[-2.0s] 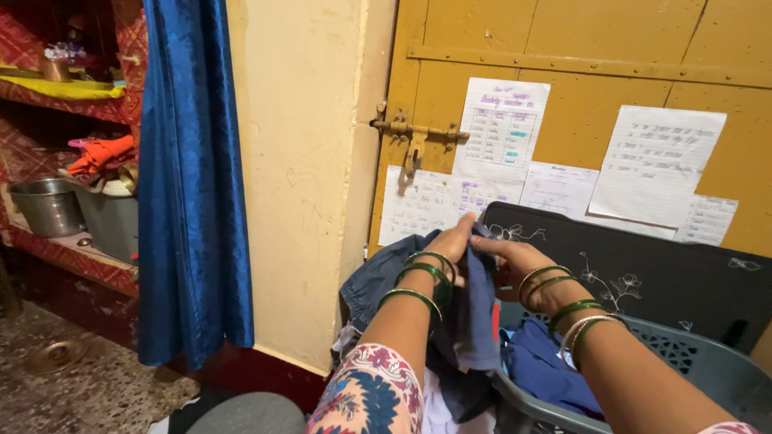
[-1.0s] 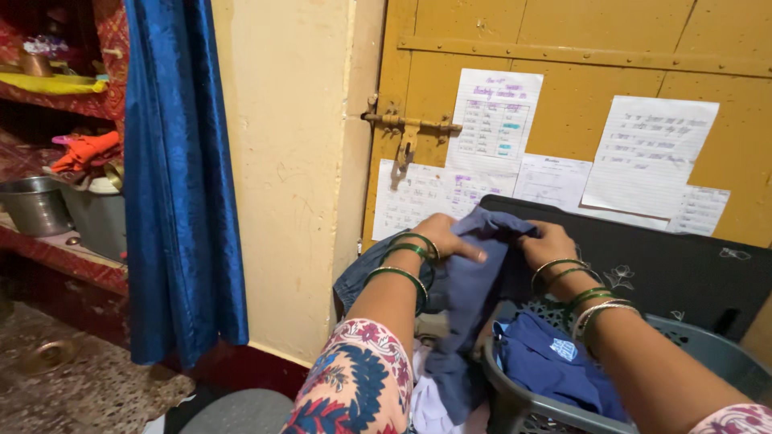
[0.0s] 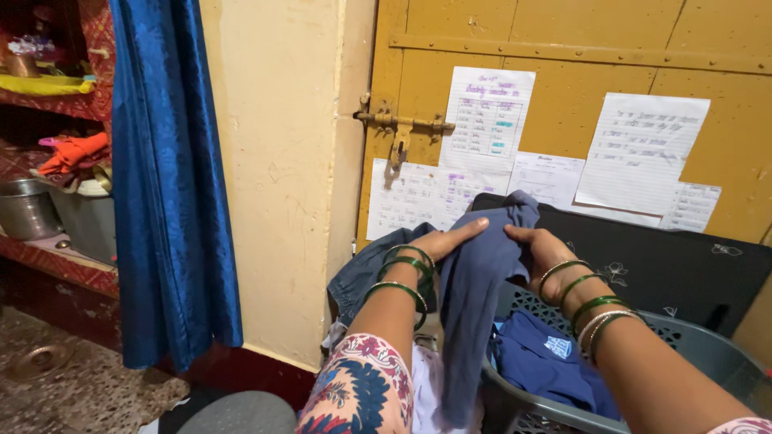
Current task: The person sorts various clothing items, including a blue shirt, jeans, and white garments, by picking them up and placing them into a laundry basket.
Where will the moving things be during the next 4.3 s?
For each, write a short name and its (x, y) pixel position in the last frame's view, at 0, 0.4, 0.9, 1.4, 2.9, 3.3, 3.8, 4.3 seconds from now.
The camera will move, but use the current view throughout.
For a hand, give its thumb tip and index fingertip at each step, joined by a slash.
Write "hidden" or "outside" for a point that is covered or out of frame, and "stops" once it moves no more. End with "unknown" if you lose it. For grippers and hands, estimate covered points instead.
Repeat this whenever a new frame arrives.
slate blue garment: (479, 283) (465, 292) (462, 309) (464, 320) (539, 304) (556, 306) (554, 317) (548, 323)
left hand: (479, 230)/(450, 245) (474, 229)/(461, 236) (453, 237)/(443, 224) (459, 278)/(445, 271) (508, 296)/(481, 241) (520, 305)/(513, 261) (511, 306)/(505, 289) (532, 348)/(521, 310)
right hand: (508, 229)/(498, 240) (502, 232)/(494, 245) (489, 256)/(490, 259) (485, 280)/(485, 281) (548, 293)/(546, 268) (559, 310)/(552, 285) (554, 337)/(562, 306) (532, 348)/(541, 324)

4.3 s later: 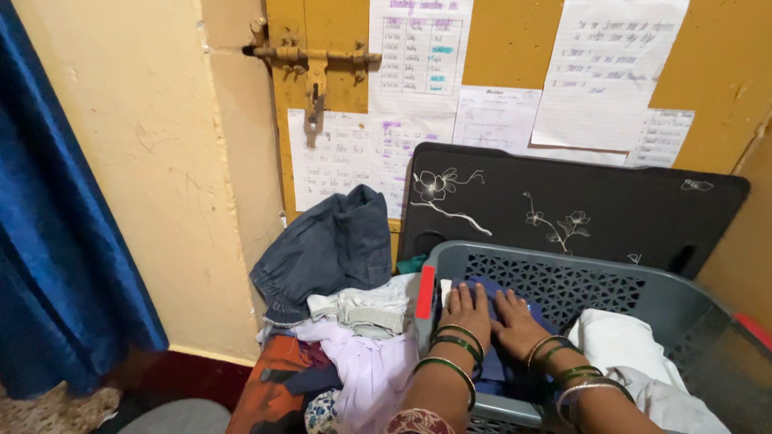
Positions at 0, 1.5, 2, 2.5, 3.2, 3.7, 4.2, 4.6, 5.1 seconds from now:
slate blue garment: (495, 332) (478, 335) stops
left hand: (488, 327)/(475, 283) (491, 347)/(470, 309) (482, 344)/(468, 309) (488, 345)/(470, 310) (487, 355)/(475, 313) (423, 288)/(423, 271) (380, 294)/(379, 279) (367, 305)/(367, 293) (369, 309)/(372, 298)
right hand: (489, 323)/(499, 293) (480, 341)/(486, 316) (478, 340)/(486, 315) (481, 342)/(486, 317) (486, 343)/(490, 315) (430, 289)/(432, 266) (390, 295)/(388, 270) (376, 307)/(374, 280) (383, 309)/(374, 282)

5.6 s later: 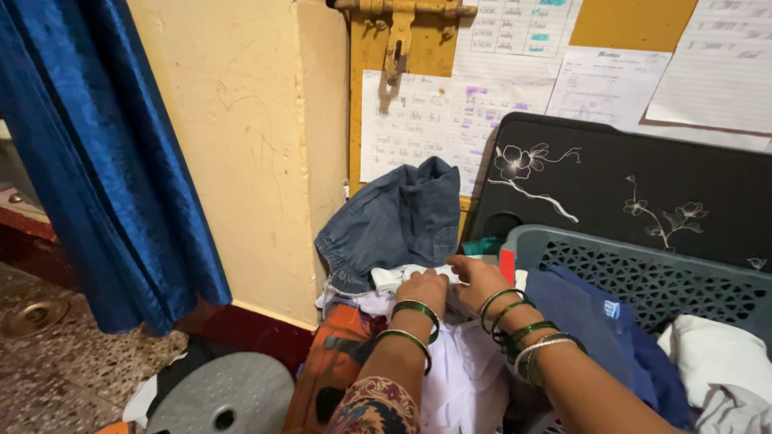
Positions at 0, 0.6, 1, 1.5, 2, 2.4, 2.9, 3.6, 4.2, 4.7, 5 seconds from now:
off-white pants with elastic waistband: (425, 278) (452, 257) (462, 264) (461, 275) (460, 274) (476, 239) (498, 245) (526, 193) (499, 217) (460, 260) (463, 277)
left hand: (438, 295)/(444, 282) (436, 229)/(445, 228) (449, 228)/(455, 221) (467, 237)/(459, 224) (479, 223)/(451, 203) (438, 260)/(381, 190) (471, 234)/(470, 203) (531, 169)/(455, 128) (464, 162)/(432, 168) (433, 165)/(440, 173) (442, 146)/(451, 156)
right hand: (456, 286)/(449, 260) (470, 283)/(472, 229) (474, 286)/(476, 224) (459, 296)/(475, 211) (469, 267)/(479, 237) (487, 213)/(494, 188) (530, 175)/(507, 153) (558, 143)/(531, 160) (586, 100)/(559, 126) (536, 135)/(504, 170) (499, 204)/(511, 207)

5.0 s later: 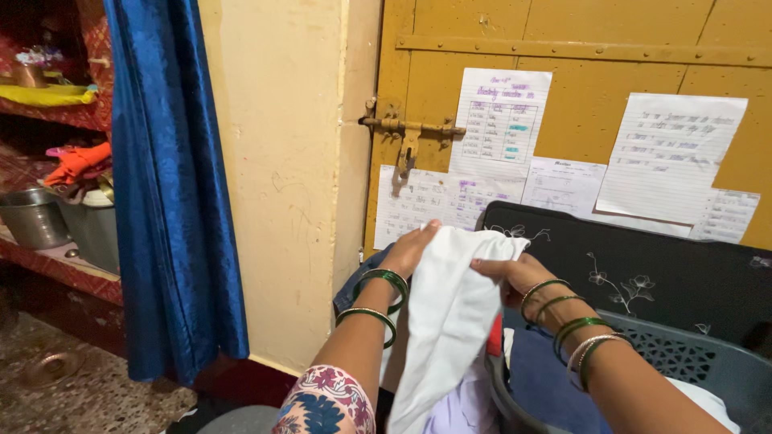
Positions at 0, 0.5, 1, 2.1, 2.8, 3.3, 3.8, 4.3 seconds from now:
off-white pants with elastic waistband: (449, 307) (443, 308) (444, 319) (446, 314) (472, 291) (452, 282) (486, 269) (546, 300)
left hand: (436, 225)/(442, 232) (435, 230)/(424, 217) (415, 233)/(410, 215) (442, 253)/(413, 233) (497, 310)/(455, 244) (444, 252)/(442, 253) (470, 239)/(479, 245) (550, 259)/(511, 251)
right hand: (474, 265)/(483, 268) (472, 266)/(485, 247) (466, 262)/(477, 220) (481, 250)/(484, 238) (480, 229)/(493, 219) (484, 257)/(481, 259) (503, 256)/(507, 263) (560, 276)/(567, 290)

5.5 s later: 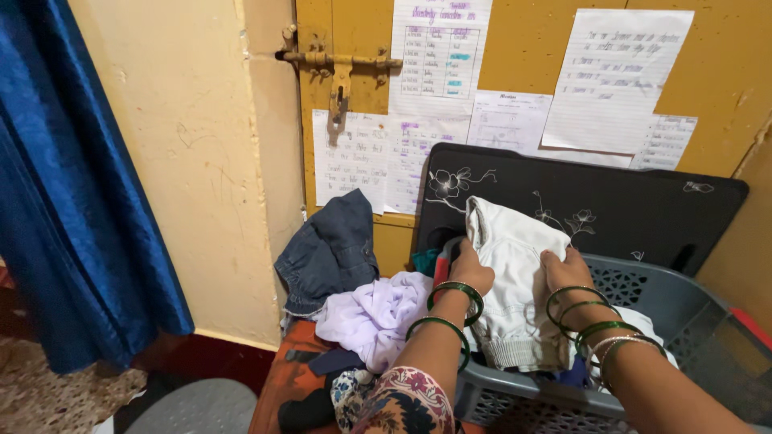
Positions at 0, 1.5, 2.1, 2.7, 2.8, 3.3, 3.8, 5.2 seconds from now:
off-white pants with elastic waistband: (516, 283) (501, 302) (499, 300) (494, 294) stops
left hand: (482, 273)/(466, 239) (475, 307)/(459, 257) (480, 310)/(471, 277) (486, 320)/(467, 284) (487, 322)/(469, 286) (495, 328)/(468, 291) (492, 332)/(463, 299) (492, 334)/(474, 295)
right hand: (546, 252)/(565, 250) (511, 296)/(548, 269) (495, 310)/(521, 285) (489, 318)/(513, 300) (487, 319)/(511, 299) (485, 323)/(508, 303) (484, 326)/(507, 306) (484, 331)/(506, 306)

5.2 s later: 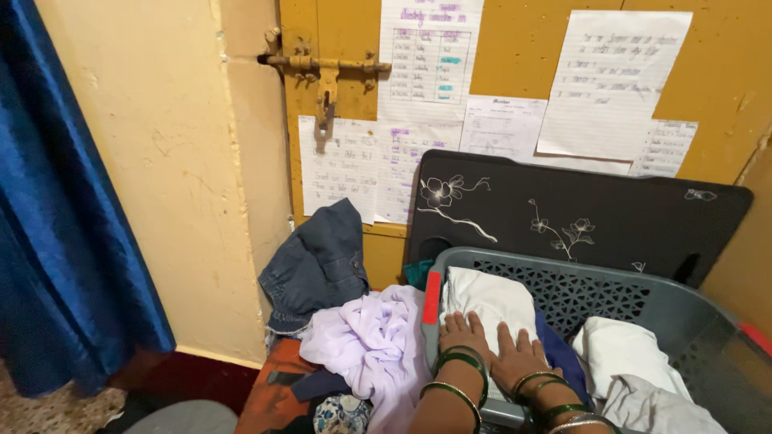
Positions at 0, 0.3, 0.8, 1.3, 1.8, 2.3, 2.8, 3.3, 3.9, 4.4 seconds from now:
left hand: (488, 354)/(468, 312) (492, 356)/(467, 314) (490, 352)/(467, 312) (493, 356)/(467, 313) (491, 350)/(467, 312) (486, 346)/(477, 339) (484, 350)/(478, 343) (488, 345)/(479, 343) (491, 349)/(474, 337) (498, 338)/(477, 312)
right hand: (480, 353)/(502, 325) (495, 373)/(479, 343) (489, 368)/(489, 347) (482, 367)/(481, 348) (484, 352)/(494, 328) (496, 346)/(504, 321) (494, 332)/(499, 321) (498, 341)/(494, 326) (499, 348)/(498, 327) (501, 351)/(498, 326)

